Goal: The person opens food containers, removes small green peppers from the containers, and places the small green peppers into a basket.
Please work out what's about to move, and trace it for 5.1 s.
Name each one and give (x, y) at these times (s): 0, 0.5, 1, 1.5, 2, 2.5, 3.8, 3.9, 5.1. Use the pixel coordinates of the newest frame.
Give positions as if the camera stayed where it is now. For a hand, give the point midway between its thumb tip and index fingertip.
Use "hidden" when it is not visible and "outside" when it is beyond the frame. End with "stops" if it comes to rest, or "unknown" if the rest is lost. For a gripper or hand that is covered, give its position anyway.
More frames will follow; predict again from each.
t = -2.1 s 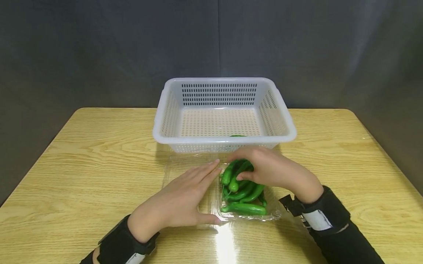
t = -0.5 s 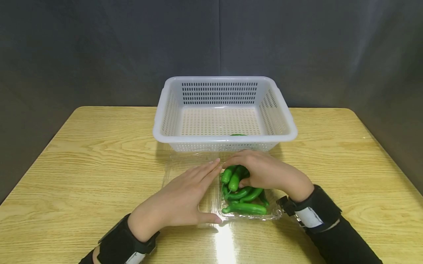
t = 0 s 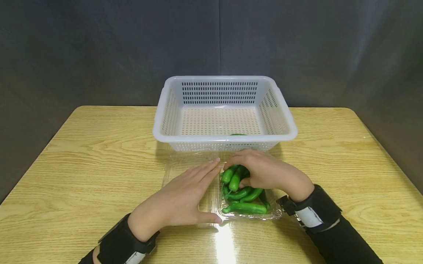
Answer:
pair of green peppers with thin stems: (234, 176) (234, 175) (235, 174) (235, 173) (236, 172) (239, 167) (242, 150) (243, 149) (257, 127)
right hand: (232, 176) (232, 175) (232, 175) (233, 173) (234, 172) (237, 167) (241, 150) (241, 149) (254, 128)

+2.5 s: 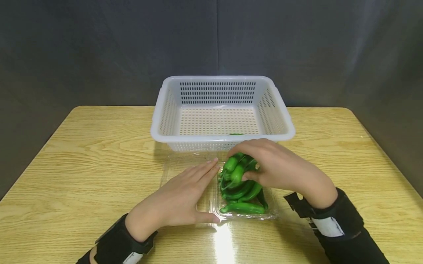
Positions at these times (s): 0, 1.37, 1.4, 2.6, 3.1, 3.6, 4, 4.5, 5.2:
pair of green peppers with thin stems: (237, 167) (240, 150) (241, 149) (255, 127) (256, 126) (258, 123) (251, 127) (240, 131) (240, 131)
right hand: (235, 167) (239, 150) (239, 149) (252, 128) (253, 127) stops

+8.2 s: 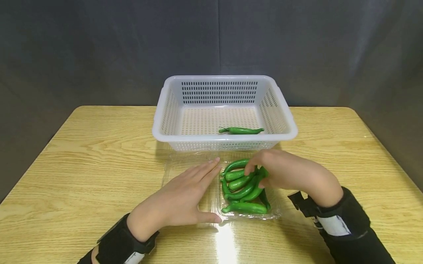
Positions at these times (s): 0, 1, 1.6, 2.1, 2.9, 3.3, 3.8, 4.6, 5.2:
pair of curved green peppers: (252, 188) (252, 188) (249, 185) (249, 183) (246, 183) (248, 182) (248, 181) (250, 172) (255, 159)
right hand: (252, 180) (252, 186) (250, 185) (251, 182) (247, 182) (251, 182) (251, 181) (255, 176) (256, 162)

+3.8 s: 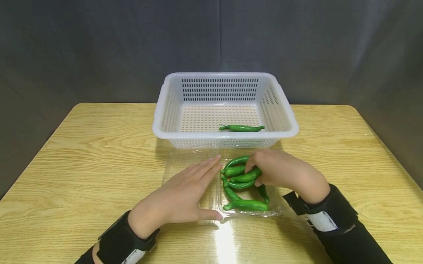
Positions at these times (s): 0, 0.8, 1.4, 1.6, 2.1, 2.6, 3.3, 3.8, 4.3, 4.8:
pair of curved green peppers: (249, 179) (250, 170) (256, 157) (257, 151) (256, 142) (256, 133) (255, 129) (258, 125) stops
right hand: (252, 179) (256, 174) (257, 160) (259, 154) (259, 146) (259, 139) (260, 132) (262, 129) (262, 127) (263, 126)

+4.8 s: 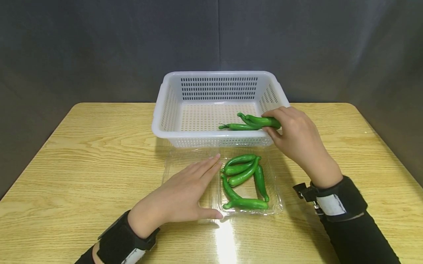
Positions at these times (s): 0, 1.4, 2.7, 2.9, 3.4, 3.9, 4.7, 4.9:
pair of curved green peppers: (260, 122) (244, 129) stops
right hand: (263, 124) (260, 124) (243, 158) (242, 163) (243, 171) (242, 173) (243, 176) (242, 176)

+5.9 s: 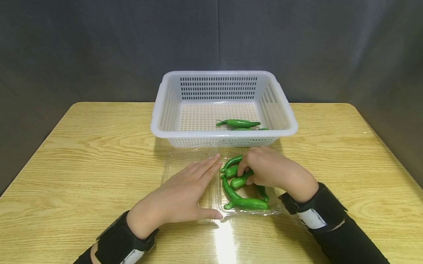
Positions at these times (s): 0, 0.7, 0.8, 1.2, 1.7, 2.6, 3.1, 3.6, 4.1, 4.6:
plump green pepper: (241, 180) (241, 177) (242, 176) (243, 172) (243, 169) (241, 147) (241, 131) (247, 118) (252, 115) (256, 112)
right hand: (244, 178) (244, 175) (244, 174) (246, 171) (248, 169) (245, 148) (246, 132) (252, 120) (256, 116) (261, 115)

